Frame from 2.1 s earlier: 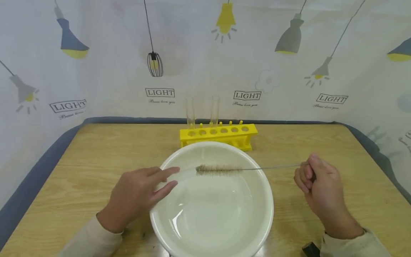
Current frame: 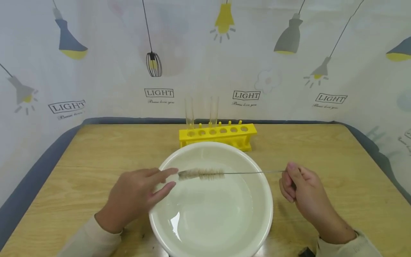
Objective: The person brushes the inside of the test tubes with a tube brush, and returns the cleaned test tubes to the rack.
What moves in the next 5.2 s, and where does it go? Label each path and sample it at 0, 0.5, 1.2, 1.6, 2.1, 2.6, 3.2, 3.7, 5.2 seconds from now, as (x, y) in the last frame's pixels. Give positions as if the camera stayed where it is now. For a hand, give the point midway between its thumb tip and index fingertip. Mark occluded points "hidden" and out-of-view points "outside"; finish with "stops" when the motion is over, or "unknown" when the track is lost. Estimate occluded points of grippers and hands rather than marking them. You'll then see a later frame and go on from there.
clear glass test tube: (173, 177) (176, 180) (178, 184) (180, 188) (183, 191) (186, 196) (192, 204) (197, 207) (203, 206)
wire-handled bristle tube brush: (238, 173) (236, 176) (233, 179) (229, 184) (222, 191) (217, 197) (214, 205) (215, 209) (217, 207)
left hand: (178, 174) (179, 178) (180, 180) (183, 184) (186, 189) (190, 194) (197, 201) (201, 205) (189, 207)
right hand: (286, 171) (285, 174) (283, 176) (279, 180) (263, 192) (258, 197) (253, 206) (252, 209) (255, 206)

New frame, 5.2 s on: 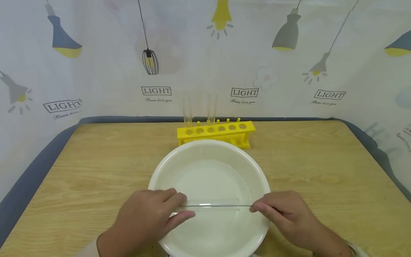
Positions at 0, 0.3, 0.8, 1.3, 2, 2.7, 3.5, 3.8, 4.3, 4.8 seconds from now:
clear glass test tube: (202, 204) (204, 207) (205, 208) (204, 205) (199, 200) (190, 191) (181, 185) (180, 184) (179, 183) (177, 181)
wire-handled bristle tube brush: (216, 206) (217, 207) (220, 207) (222, 205) (223, 200) (224, 193) (224, 187) stops
left hand: (188, 205) (188, 208) (188, 208) (188, 206) (185, 200) (180, 193) (171, 185) (168, 183) stops
right hand: (254, 203) (252, 206) (256, 208) (257, 205) (261, 201) (264, 196) (266, 193) (266, 191) (266, 192) (271, 191)

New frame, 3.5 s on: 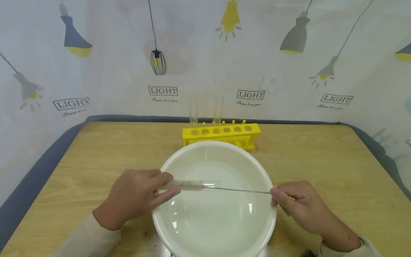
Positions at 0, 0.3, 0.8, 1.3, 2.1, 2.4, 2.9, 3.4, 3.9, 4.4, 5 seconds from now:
clear glass test tube: (186, 185) (185, 184) (184, 183) (182, 182) (180, 180) (180, 180) (180, 180) (180, 179) stops
wire-handled bristle tube brush: (229, 189) (229, 188) (229, 188) (230, 187) (231, 184) (233, 182) (236, 180) (239, 179) (241, 178) (243, 176) (245, 175)
left hand: (176, 185) (174, 183) (173, 183) (172, 181) (171, 179) stops
right hand: (271, 197) (271, 194) (271, 195) (276, 194) (283, 190) (290, 187) (294, 183) (298, 178) (299, 178) (301, 177) (303, 175)

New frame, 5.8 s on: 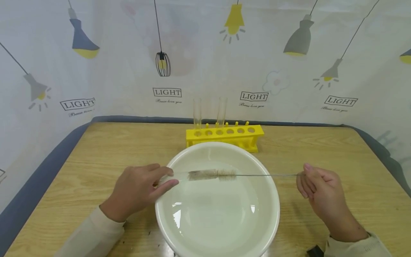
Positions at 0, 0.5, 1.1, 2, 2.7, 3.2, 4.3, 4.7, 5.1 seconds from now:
wire-handled bristle tube brush: (250, 175) (252, 175) (255, 174) (259, 173) (263, 172) (266, 170) (260, 168) (255, 172) (253, 171)
right hand: (308, 176) (309, 175) (312, 174) (318, 173) (322, 172) (326, 172) (314, 164) (307, 170) (299, 170)

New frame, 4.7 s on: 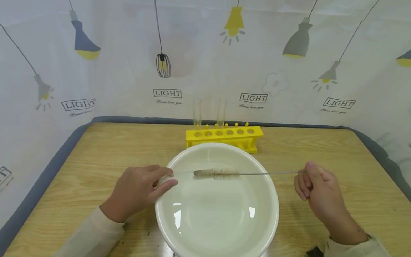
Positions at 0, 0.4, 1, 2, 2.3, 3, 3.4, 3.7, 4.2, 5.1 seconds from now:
clear glass test tube: (183, 176) (183, 176) (184, 176) (183, 176) (183, 177) (183, 178) (187, 182) (188, 185) (193, 191) (200, 199)
wire-handled bristle tube brush: (254, 173) (252, 173) (248, 173) (240, 174) (237, 176) (231, 178) (230, 182) (228, 185) (226, 191) (225, 200)
left hand: (177, 176) (177, 176) (177, 176) (176, 177) (177, 177) (176, 178) (179, 182) (181, 184) (185, 189) (190, 196)
right hand: (305, 172) (298, 171) (289, 174) (277, 176) (274, 179) (268, 182) (269, 184) (267, 187) (265, 191) (262, 202)

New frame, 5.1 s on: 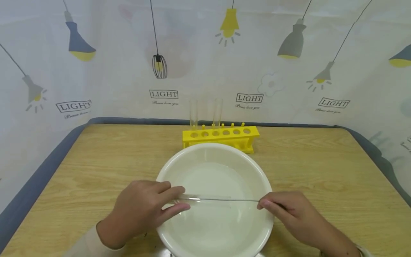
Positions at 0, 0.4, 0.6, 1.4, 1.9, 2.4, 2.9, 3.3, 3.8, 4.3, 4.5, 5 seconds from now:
clear glass test tube: (196, 199) (198, 203) (199, 203) (200, 204) (197, 199) (195, 194) (190, 189) (188, 188) (185, 186) (184, 185) stops
wire-handled bristle tube brush: (222, 200) (220, 202) (220, 202) (224, 203) (227, 199) (232, 194) (233, 190) (235, 189) (232, 188) (233, 187) (234, 186) (236, 184)
left hand: (186, 196) (188, 199) (189, 200) (191, 200) (190, 196) (187, 191) (182, 186) (180, 184) (178, 183) (176, 182) stops
right hand: (258, 202) (257, 203) (256, 204) (268, 206) (271, 202) (275, 194) (277, 192) (279, 191) (276, 193) (277, 192) (280, 191) (286, 186)

